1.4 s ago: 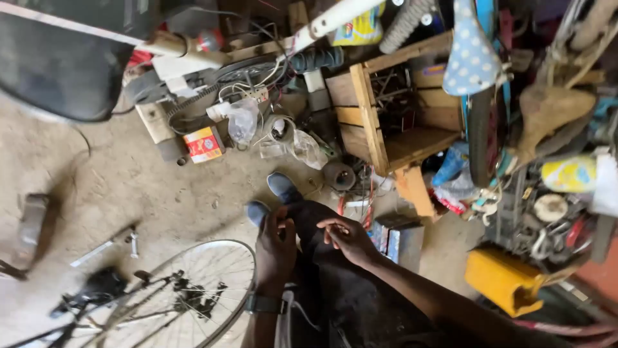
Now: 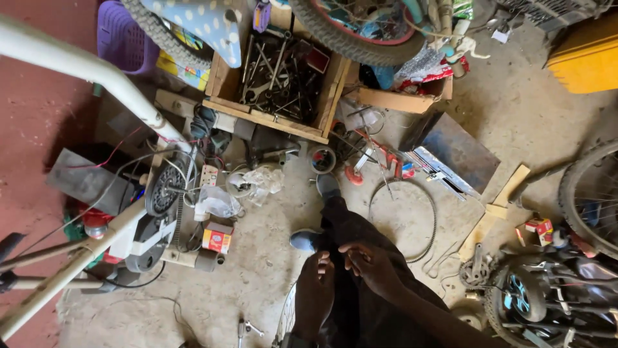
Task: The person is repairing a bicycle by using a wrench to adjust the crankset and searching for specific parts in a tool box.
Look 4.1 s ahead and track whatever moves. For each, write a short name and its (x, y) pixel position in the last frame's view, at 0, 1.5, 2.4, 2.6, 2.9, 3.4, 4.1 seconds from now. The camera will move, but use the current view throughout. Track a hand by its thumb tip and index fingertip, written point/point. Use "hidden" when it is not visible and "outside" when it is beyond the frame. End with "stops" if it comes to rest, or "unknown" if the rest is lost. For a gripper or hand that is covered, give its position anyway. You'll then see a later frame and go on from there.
rusty metal toolbox with hinged lid: (452, 155) (452, 155) (452, 155) (460, 155) (470, 149) (484, 137) (464, 134)
left hand: (331, 266)/(330, 255) (346, 261)/(346, 250) (440, 202)/(440, 199) (459, 208)/(460, 201) (474, 199)/(472, 197) (475, 200)/(472, 197) (462, 191)/(460, 191)
right hand: (350, 252)/(340, 250) (378, 234)/(368, 235) (438, 190)/(436, 183) (455, 175)/(452, 175) (500, 151)/(498, 153) (532, 129)/(515, 133) (455, 180)/(461, 168)

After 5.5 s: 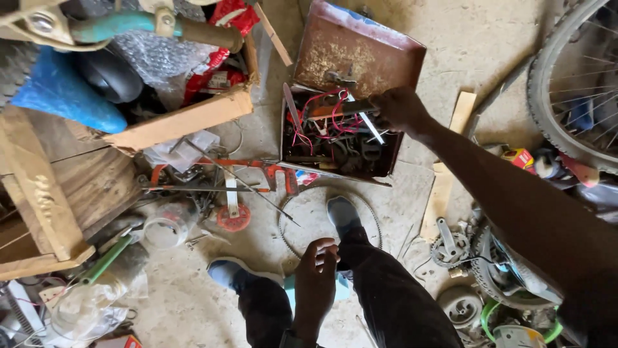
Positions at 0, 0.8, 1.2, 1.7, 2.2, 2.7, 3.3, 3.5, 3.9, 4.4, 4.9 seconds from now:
orange pipe wrench: (346, 108) (329, 156) (316, 178) (308, 201) (301, 237) (314, 251) (399, 341) outside outside outside outside
left hand: (330, 253)/(336, 242) (310, 272)/(315, 261) (319, 243)/(318, 237) (318, 204)/(315, 209) (312, 253)/(311, 257) (329, 271)/(322, 271) outside outside outside outside outside
right hand: (370, 96)/(376, 114) (355, 178)/(339, 178) (337, 206)/(325, 214) (321, 252)/(322, 263) (310, 308)/(319, 314) (317, 319)/(321, 331) (474, 253)/(413, 252) (442, 312)/(399, 312) outside outside/(311, 345) outside

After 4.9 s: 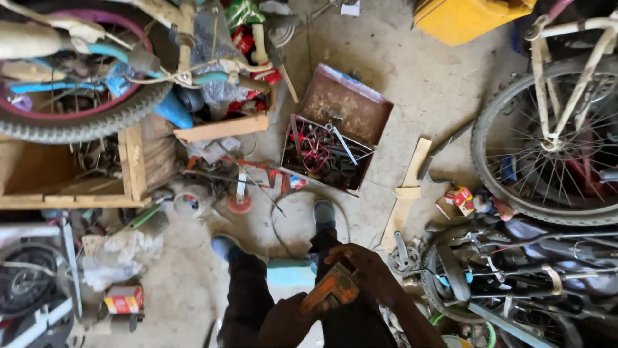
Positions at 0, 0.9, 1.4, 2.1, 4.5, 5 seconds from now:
orange pipe wrench: (326, 290) (348, 300) (289, 324) (223, 328) outside (350, 213)
left hand: (328, 297)/(314, 314) (355, 309)/(353, 321) (319, 323)/(318, 334) (225, 312)/(249, 324) outside outside/(374, 339)
right hand: (346, 250)/(330, 254) (353, 248)/(351, 259) (298, 263)/(302, 279) (258, 284)/(256, 277) outside (367, 213)/(370, 207)

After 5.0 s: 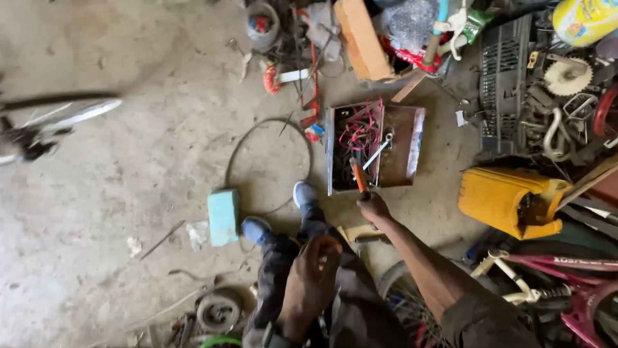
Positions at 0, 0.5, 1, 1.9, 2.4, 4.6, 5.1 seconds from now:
orange pipe wrench: (361, 184) (362, 162) (350, 159) (350, 159) (350, 159) hidden hidden
left hand: (337, 247)/(339, 249) (341, 230)/(341, 231) (331, 236)/(334, 236) outside outside/(110, 347) outside outside
right hand: (359, 200)/(361, 201) (366, 196)/(377, 173) (334, 230)/(329, 227) (382, 321)/(353, 296) outside unknown

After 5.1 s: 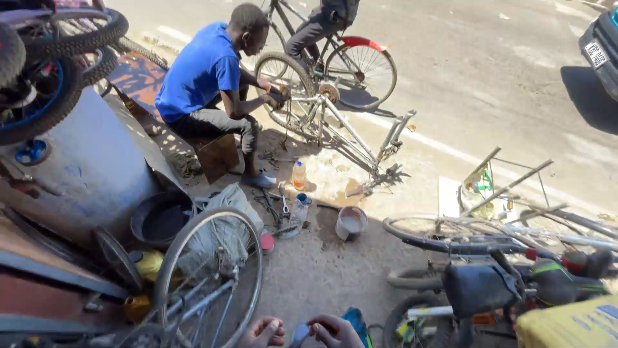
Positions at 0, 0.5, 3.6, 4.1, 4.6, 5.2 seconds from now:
chrome ratchet wrench: hidden hidden hidden hidden (343, 142) (355, 136)
chrome socket: hidden hidden (293, 137) (325, 133) (354, 129) (365, 121)
left hand: (276, 319)/(281, 322) (282, 205)/(288, 208) unknown
right hand: (313, 323)/(306, 323) (293, 180)/(286, 182) (298, 132)/(304, 140) unknown

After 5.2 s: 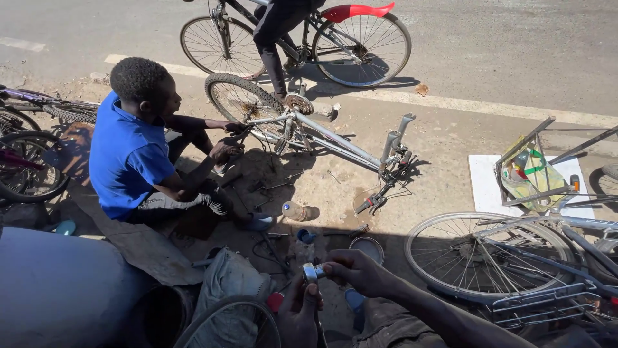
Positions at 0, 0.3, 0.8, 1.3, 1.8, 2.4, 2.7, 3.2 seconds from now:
chrome ratchet wrench: (313, 295) (318, 289) (314, 286) (311, 302) (314, 305) (322, 286) (317, 286) (318, 299)
chrome socket: (322, 271) (331, 263) (326, 261) (321, 265) (323, 266) (331, 263) (326, 263) (337, 240)
left hand: (311, 283)/(309, 268) (317, 279)/(315, 265) (309, 273)/(314, 268) (308, 281)/(309, 274) (305, 282)/(312, 274) (315, 277)/(320, 258) (312, 276)/(318, 262) (299, 270)/(308, 254)
right hand: (324, 265)/(333, 277) (330, 266)/(330, 266) (327, 270)/(325, 252) (327, 254)/(332, 282) (329, 274)/(319, 259) (335, 251)/(332, 270) (331, 254)/(331, 269) (346, 228)/(338, 243)

